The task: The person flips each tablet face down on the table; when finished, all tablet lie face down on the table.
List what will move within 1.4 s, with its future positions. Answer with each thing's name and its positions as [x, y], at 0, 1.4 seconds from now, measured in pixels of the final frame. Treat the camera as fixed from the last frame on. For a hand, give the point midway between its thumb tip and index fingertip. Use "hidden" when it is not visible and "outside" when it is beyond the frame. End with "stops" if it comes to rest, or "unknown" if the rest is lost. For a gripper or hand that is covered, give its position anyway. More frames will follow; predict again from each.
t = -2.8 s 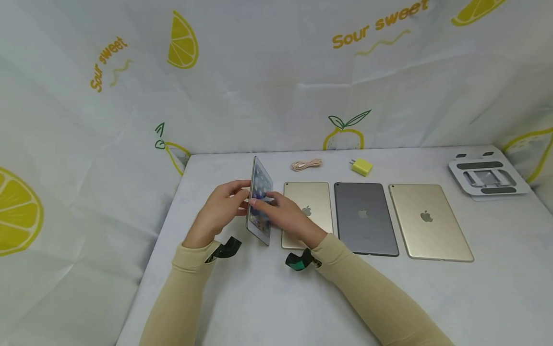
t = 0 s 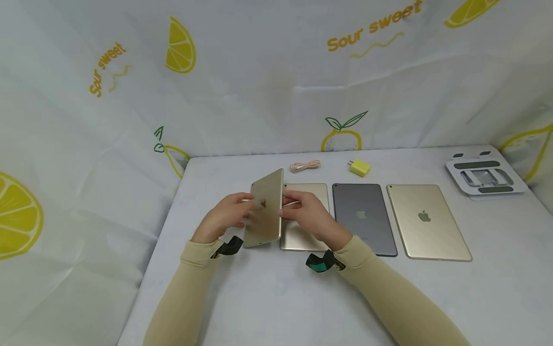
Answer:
gold tablet with white front: [264, 207] [255, 213]
left hand: [262, 201] [248, 200]
right hand: [284, 203] [278, 212]

